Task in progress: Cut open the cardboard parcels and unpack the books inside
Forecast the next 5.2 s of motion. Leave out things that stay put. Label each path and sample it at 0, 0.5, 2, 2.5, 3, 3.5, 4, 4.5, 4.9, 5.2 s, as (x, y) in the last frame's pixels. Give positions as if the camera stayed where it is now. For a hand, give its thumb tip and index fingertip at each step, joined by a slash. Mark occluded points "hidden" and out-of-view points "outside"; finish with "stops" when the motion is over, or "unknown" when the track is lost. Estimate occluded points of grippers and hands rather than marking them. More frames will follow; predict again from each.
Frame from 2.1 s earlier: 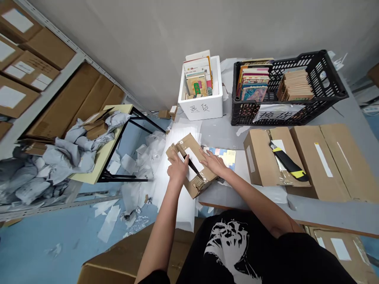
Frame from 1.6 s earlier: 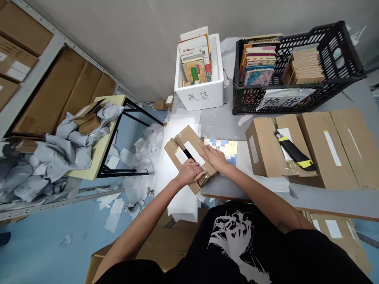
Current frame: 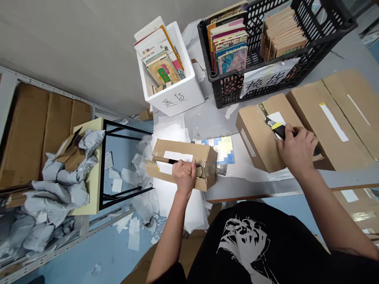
small cardboard box with white labels: (181, 164) (181, 166) (180, 170) (184, 173) (186, 173) (187, 173) (188, 175) (186, 179) (175, 196) (161, 192)
black and yellow utility knife: (287, 134) (224, 189) (224, 184) (229, 182) (229, 173) (231, 168) (260, 149) (284, 142) stops
left hand: (193, 161)/(194, 173) (196, 166)/(197, 174) (191, 173)/(191, 162) (203, 170)/(207, 155) (200, 164)/(204, 152) (201, 164)/(206, 153) (200, 166)/(205, 154) (191, 152)/(189, 154) (175, 145)/(169, 149) (153, 137)/(149, 139)
right hand: (278, 137)/(284, 124) (224, 186)/(218, 174) (234, 187)/(211, 178) (228, 188)/(220, 175) (226, 179)/(220, 166) (229, 173)/(221, 162) (261, 152)/(255, 138) (249, 151)/(249, 134) (186, 169)/(198, 131) (186, 152)/(196, 105)

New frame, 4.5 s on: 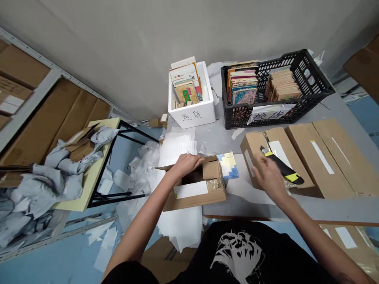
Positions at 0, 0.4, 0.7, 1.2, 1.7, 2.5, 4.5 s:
small cardboard box with white labels: (194, 183) (188, 192) (184, 182) (187, 157) (206, 176) (207, 183) (207, 172)
left hand: (202, 159)/(199, 162) (200, 148)/(191, 152) (201, 137)/(188, 140) (197, 172)/(201, 165) (228, 204)/(227, 195) (186, 193)/(186, 189) (181, 189)/(186, 187)
right hand: (252, 167)/(254, 153) (200, 172)/(217, 142) (207, 155)/(223, 123) (235, 165)/(227, 160) (241, 177)/(237, 167) (219, 153)/(217, 147) (210, 132)/(213, 132)

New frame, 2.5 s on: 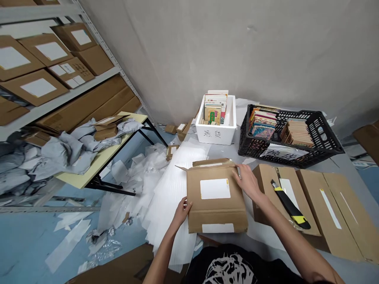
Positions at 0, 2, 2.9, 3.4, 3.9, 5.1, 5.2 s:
small cardboard box with white labels: (216, 197) (216, 187) (204, 187) (203, 187) (210, 190) (213, 185) (214, 185)
left hand: (193, 201)/(191, 198) (187, 195)/(191, 196) (190, 172)/(189, 171) (184, 175)/(185, 175) (193, 176)/(193, 176) (206, 182)/(202, 173) (222, 200)/(222, 185)
right hand: (234, 172)/(233, 166) (230, 152)/(231, 153) (208, 155)/(207, 151) (212, 150)/(213, 143) (224, 160)/(224, 164) (245, 192)/(247, 187) (244, 196)/(248, 187)

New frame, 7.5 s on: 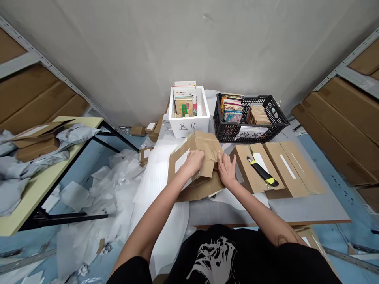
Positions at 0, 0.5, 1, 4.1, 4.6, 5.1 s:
small cardboard box with white labels: (195, 166) (197, 163) (200, 165) (201, 178) stops
strip of clear packing tape: hidden hidden hidden (121, 159) (136, 165) hidden
left hand: (197, 159)/(202, 161) (189, 152)/(196, 150) (201, 168)/(205, 162) (102, 155)/(101, 156) (118, 153)/(119, 153) unknown
right hand: (222, 163)/(219, 151) (212, 174)/(211, 166) (225, 175)/(226, 174) (198, 167)/(198, 161) (199, 167)/(199, 161) (215, 164)/(217, 159)

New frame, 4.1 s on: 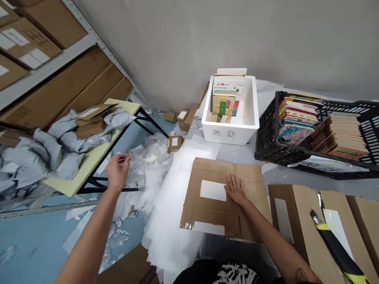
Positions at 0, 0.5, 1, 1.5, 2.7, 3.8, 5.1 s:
small cardboard box with white labels: (225, 199) (224, 199) (223, 198) (224, 197) (306, 132) stops
black and yellow utility knife: (339, 251) (339, 251) (339, 251) (339, 251) (339, 251) (339, 251) (343, 218)
strip of clear packing tape: (145, 163) (158, 176) hidden hidden hidden hidden hidden
left hand: (127, 158)/(127, 157) (141, 160)/(143, 159) unknown
right hand: (225, 185)/(226, 176) (225, 186)/(226, 176) (248, 191)/(251, 183) (262, 204)/(266, 199) (378, 142)/(364, 143) (259, 239)/(254, 226) (349, 225)/(337, 207)

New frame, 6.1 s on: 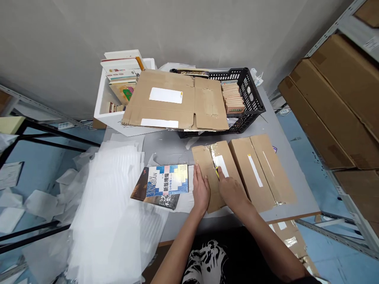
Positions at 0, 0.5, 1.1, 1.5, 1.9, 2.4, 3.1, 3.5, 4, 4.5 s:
black and yellow utility knife: (218, 173) (231, 204) (242, 189) (221, 192) (230, 193) (220, 230) (191, 221) (204, 194) (200, 175) (202, 176)
taped cardboard parcel with white label: (216, 175) (216, 175) (217, 175) (217, 175) (218, 175) (210, 193) (182, 194) (172, 205) (180, 207) (182, 207)
left hand: (205, 176)/(198, 164) (205, 175)/(197, 163) (209, 173)/(196, 163) (204, 175)/(197, 168) (202, 171)/(201, 164) (201, 179)/(195, 170) (165, 189)/(155, 183) (152, 209)/(144, 201) (156, 213)/(149, 205) (156, 211)/(151, 204)
right hand: (225, 183)/(220, 168) (245, 224)/(232, 204) (245, 195)/(239, 187) (225, 198)/(223, 192) (229, 189)/(226, 187) (219, 226)/(207, 216) (193, 222)/(186, 206) (205, 201)/(200, 202) (206, 179)/(197, 172) (211, 179)/(198, 172)

